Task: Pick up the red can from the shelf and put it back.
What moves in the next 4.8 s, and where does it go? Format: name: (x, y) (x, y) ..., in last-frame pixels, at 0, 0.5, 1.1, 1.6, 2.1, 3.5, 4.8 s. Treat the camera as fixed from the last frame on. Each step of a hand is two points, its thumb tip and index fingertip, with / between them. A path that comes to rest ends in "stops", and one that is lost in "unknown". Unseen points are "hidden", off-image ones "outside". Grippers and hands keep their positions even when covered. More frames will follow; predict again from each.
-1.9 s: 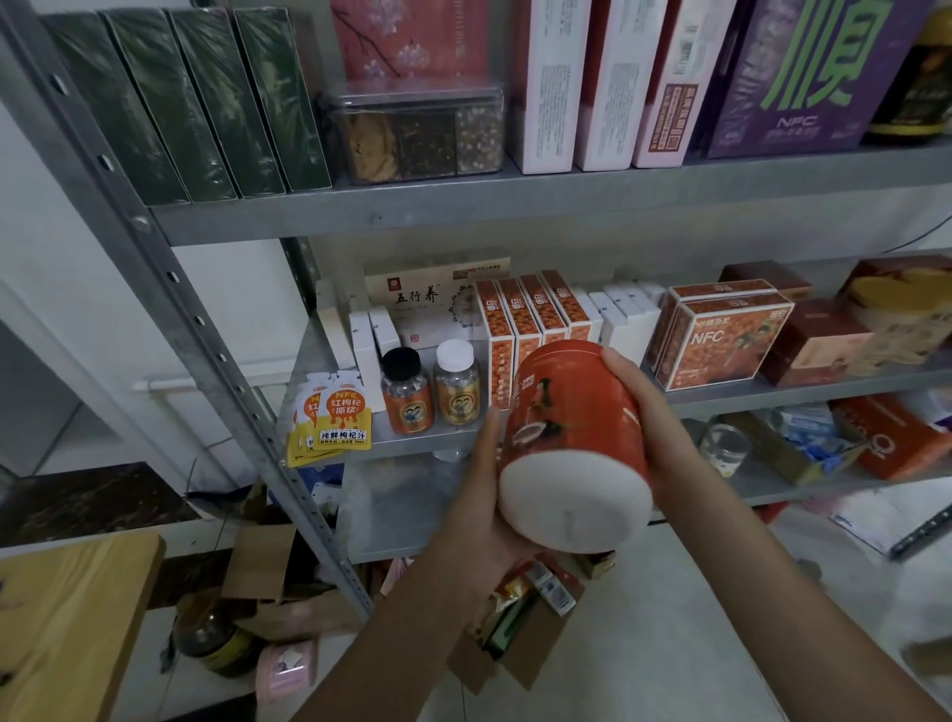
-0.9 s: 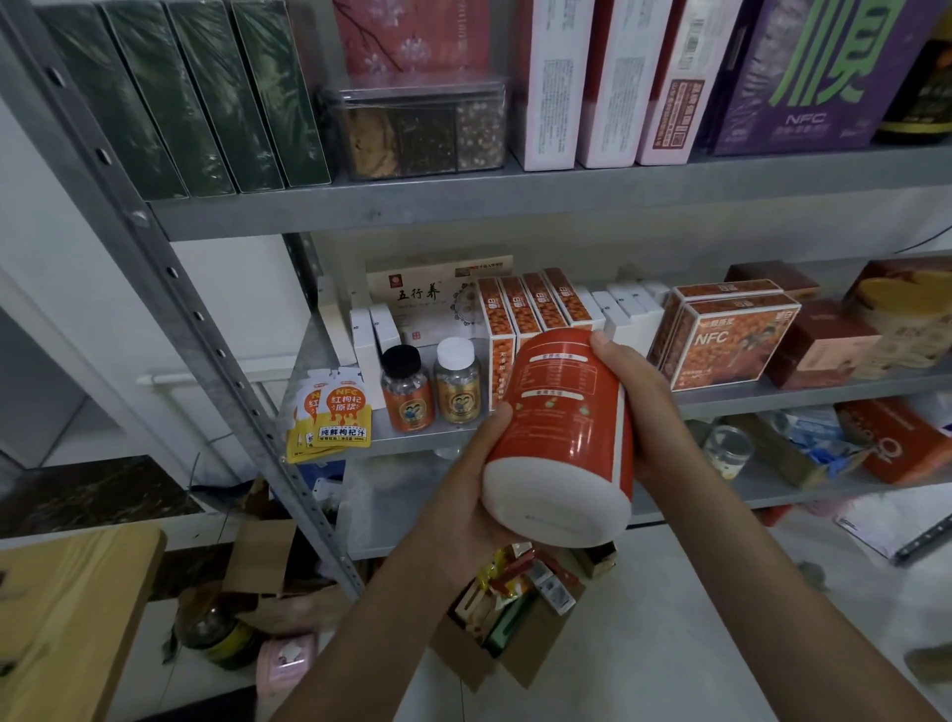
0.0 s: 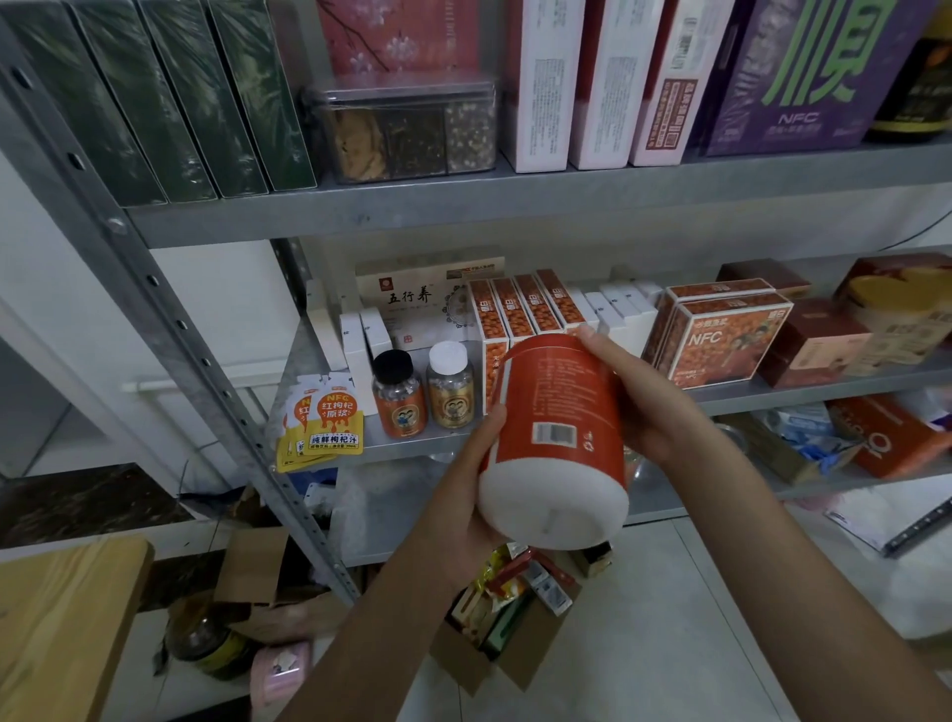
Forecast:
red can with white base: (553, 439) (548, 431) (544, 430) (539, 418) (536, 428) (403, 273) (428, 312)
large white box: (428, 304) (428, 304) (428, 304) (428, 304) (428, 304) (428, 304) (410, 272)
left hand: (507, 411)/(545, 415) (489, 403)/(506, 412) (487, 426)/(537, 447) (477, 417)/(535, 435) (463, 423)/(507, 431) (391, 330)/(375, 304) (397, 335)/(378, 307)
right hand: (565, 337)/(555, 357) (586, 336)/(559, 356) (585, 350)/(553, 381) (575, 344)/(548, 356) (566, 431)/(558, 347) (412, 303)/(433, 222) (452, 272)/(462, 231)

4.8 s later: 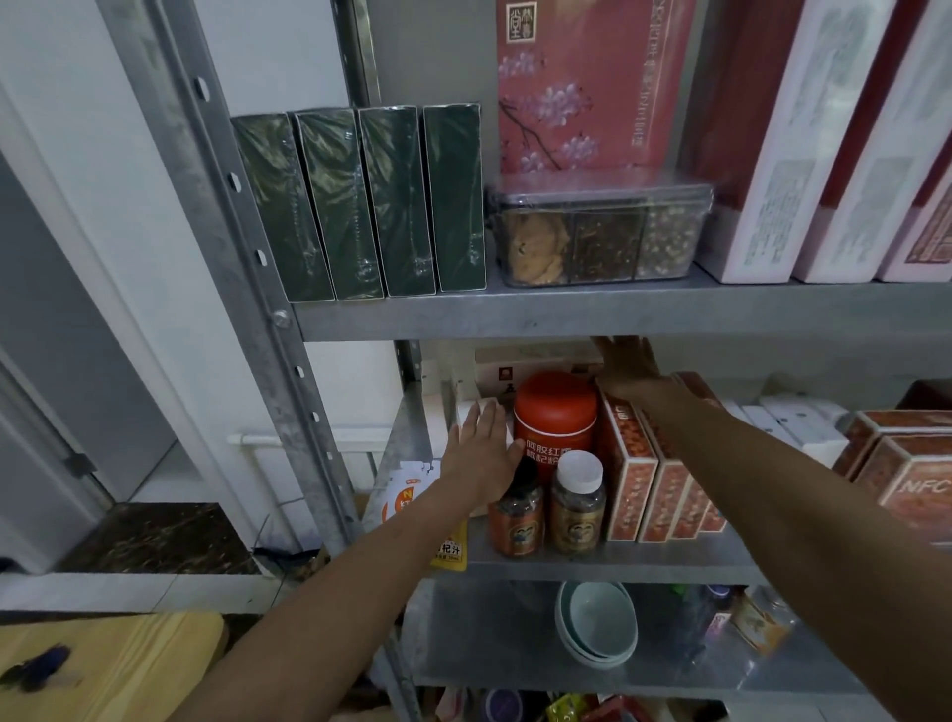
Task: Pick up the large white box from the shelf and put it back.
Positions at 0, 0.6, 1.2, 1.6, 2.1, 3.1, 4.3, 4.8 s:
large white box: (535, 366) (542, 359) (563, 376) (668, 440) (922, 545) (852, 674) (777, 601) outside
left hand: (518, 436)/(497, 400) (518, 436)/(498, 400) (498, 421)/(463, 343) (530, 445)/(527, 386) (618, 516)/(625, 456) (625, 569)/(606, 536) (786, 643)/(808, 591) (842, 706)/(857, 599)
right hand: (579, 368)/(592, 324) (585, 363)/(578, 335) (625, 392)/(614, 360) (676, 440)/(683, 406) (838, 490)/outside (899, 603)/(844, 590) outside/(831, 539) unknown

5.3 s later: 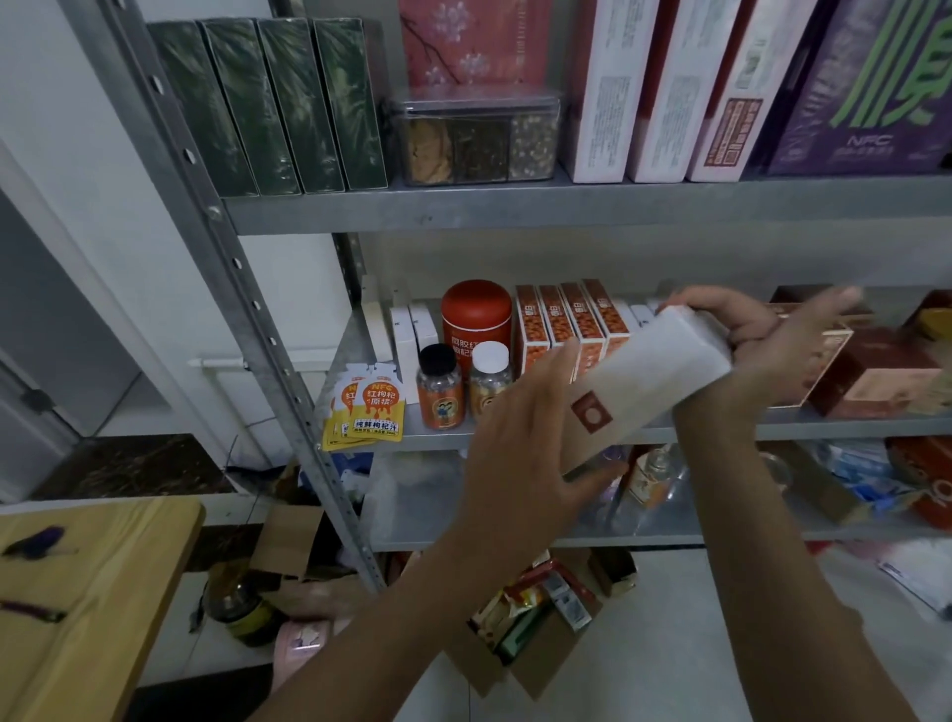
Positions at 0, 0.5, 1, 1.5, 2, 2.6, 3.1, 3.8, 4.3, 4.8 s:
large white box: (632, 390) (586, 378) (596, 397) (586, 388) (561, 390) (582, 355) (591, 371) (552, 369) (592, 361) (574, 401)
left hand: (636, 455)/(574, 342) (524, 379)/(499, 368) (509, 378)/(501, 381) (571, 476)/(569, 389) (566, 427)/(576, 386) (606, 442)/(623, 404) (551, 440)/(580, 404) (549, 432)/(550, 370) (511, 416)/(496, 343) (481, 379)/(475, 349)
right hand: (820, 297)/(677, 305) (663, 325)/(718, 285) (673, 394)/(646, 385) (660, 384)/(638, 374) (661, 369)/(638, 376) (657, 364)/(658, 370) (676, 368)/(648, 369) (609, 377)/(594, 382) (682, 334)/(683, 270) (688, 352)/(677, 330)

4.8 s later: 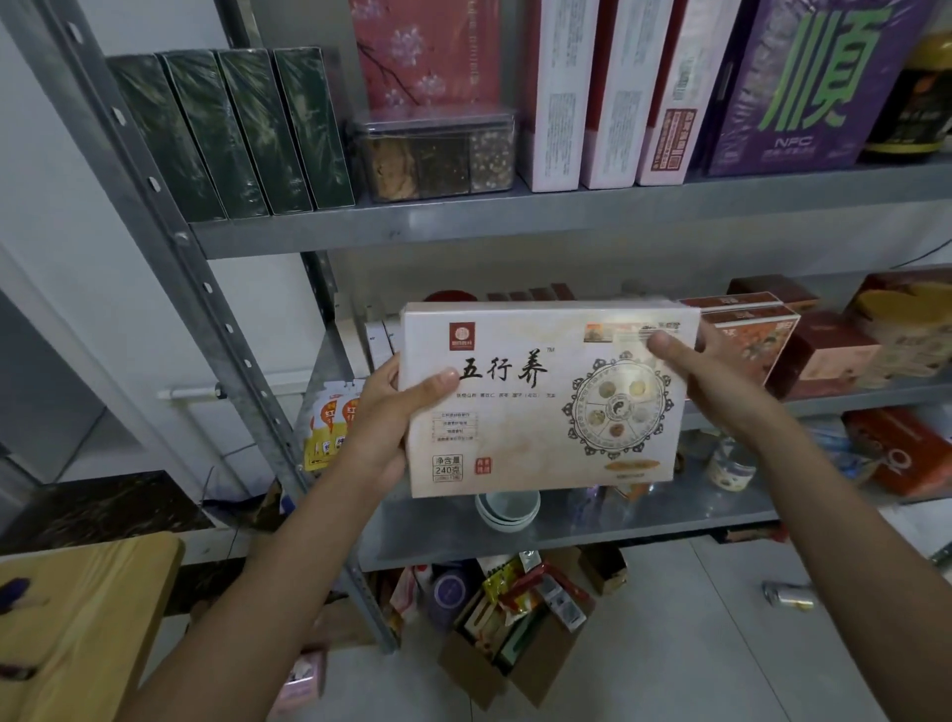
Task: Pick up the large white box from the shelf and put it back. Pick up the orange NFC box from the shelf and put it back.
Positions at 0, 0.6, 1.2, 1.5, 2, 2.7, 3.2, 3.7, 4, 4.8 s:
large white box: (547, 397) (539, 426) (556, 386) (549, 341) (564, 325) (488, 251) (481, 278) (478, 280) stops
orange NFC box: (502, 303) (502, 303) (502, 303) (502, 303) (502, 303) (502, 303) (502, 303) (502, 303) (502, 303) (552, 310)
left hand: (457, 382)/(450, 355) (445, 398)/(458, 408) (423, 350)/(454, 370) (452, 373)/(435, 332) (503, 384)/(463, 315) (433, 275)/(394, 239) (441, 280)/(399, 270) (444, 281)/(422, 257) (465, 349)/(459, 326) (465, 406)/(460, 342)
right hand: (649, 343)/(638, 323) (599, 361)/(598, 376) (583, 338)/(600, 279) (655, 358)/(667, 272) (629, 357)/(660, 296) (534, 257)/(557, 226) (519, 263)/(538, 272) (518, 267)/(524, 254) (503, 352)/(507, 330) (544, 384)/(554, 355)

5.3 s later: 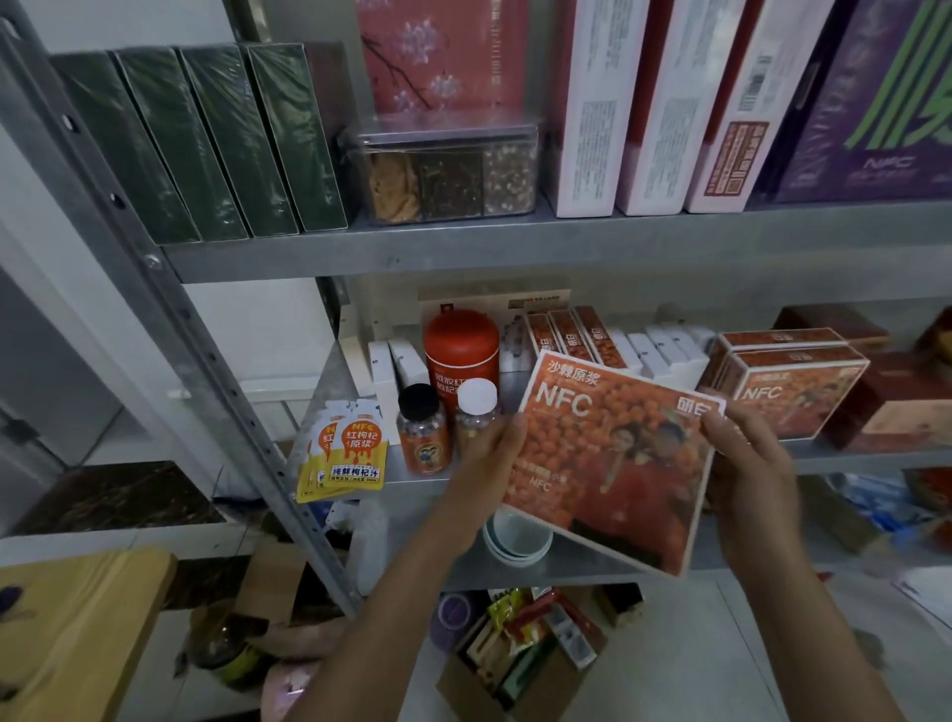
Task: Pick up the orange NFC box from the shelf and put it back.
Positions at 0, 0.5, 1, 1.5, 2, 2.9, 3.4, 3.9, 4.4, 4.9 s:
orange NFC box: (613, 462) (551, 455) (543, 448) (541, 418) (560, 463) (520, 450) (501, 417) (489, 429) (493, 458) (497, 382)
left hand: (525, 408)/(546, 424) (462, 427)/(484, 445) (540, 539)/(526, 440) (543, 495)/(515, 456) (491, 459)/(475, 433) (493, 465)/(493, 443) (577, 485)/(534, 421) (450, 434)/(483, 430) (460, 438)/(476, 431) (472, 428)/(474, 367)
right hand: (699, 417)/(695, 401) (597, 455)/(574, 451) (582, 439)/(568, 433) (639, 421)/(587, 434) (650, 418)/(621, 434) (557, 474)/(568, 445) (575, 425)/(544, 428) (600, 422)/(605, 384) (607, 450)/(607, 415) (610, 433)/(663, 375)

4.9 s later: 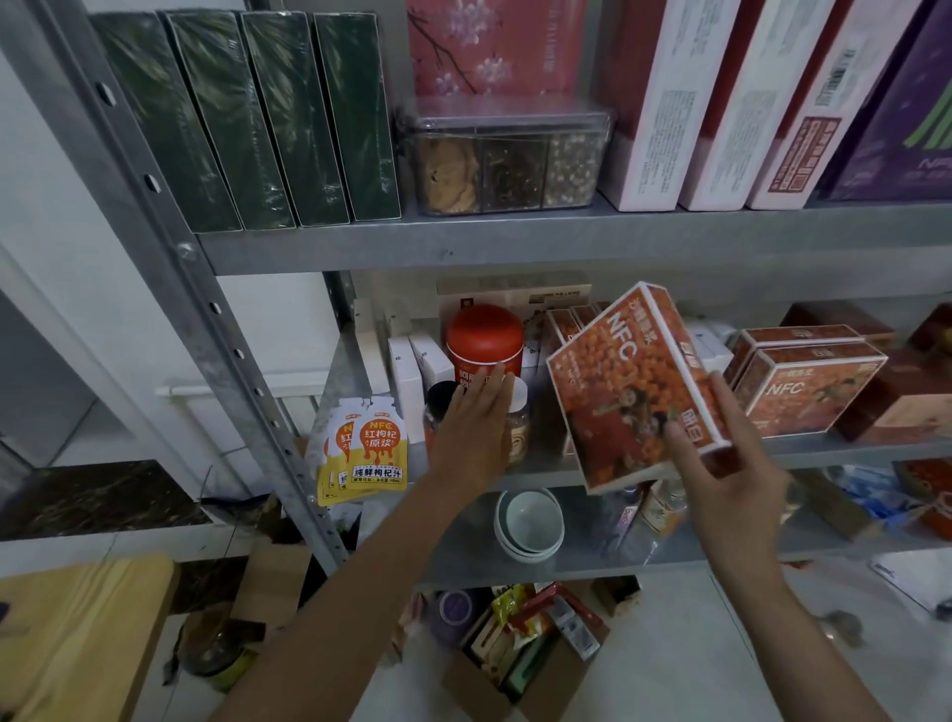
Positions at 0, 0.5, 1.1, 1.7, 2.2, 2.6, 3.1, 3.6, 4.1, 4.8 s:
orange NFC box: (635, 389) (533, 398) (518, 383) (546, 380) stops
orange NFC box: (562, 326) (562, 326) (562, 326) (581, 382) (618, 427) (678, 454) (610, 492) (581, 478) (626, 477) (589, 500)
left hand: (504, 427)/(506, 364) (494, 435)/(507, 371) (501, 441)/(506, 373) (498, 441)/(506, 372) (501, 433)/(509, 369) (554, 398)/(577, 405) (526, 447)/(542, 465) (642, 589)/(620, 478) (596, 505)/(576, 456) (525, 461)/(528, 444)
right hand: (667, 432)/(722, 374) (554, 436)/(588, 386) (538, 415)/(559, 350) (573, 413)/(607, 389) (640, 463)/(672, 424) (782, 414)/(787, 380) (651, 426)/(626, 410) (632, 422)/(610, 413) (705, 419)/(638, 431) (646, 466)/(631, 442)

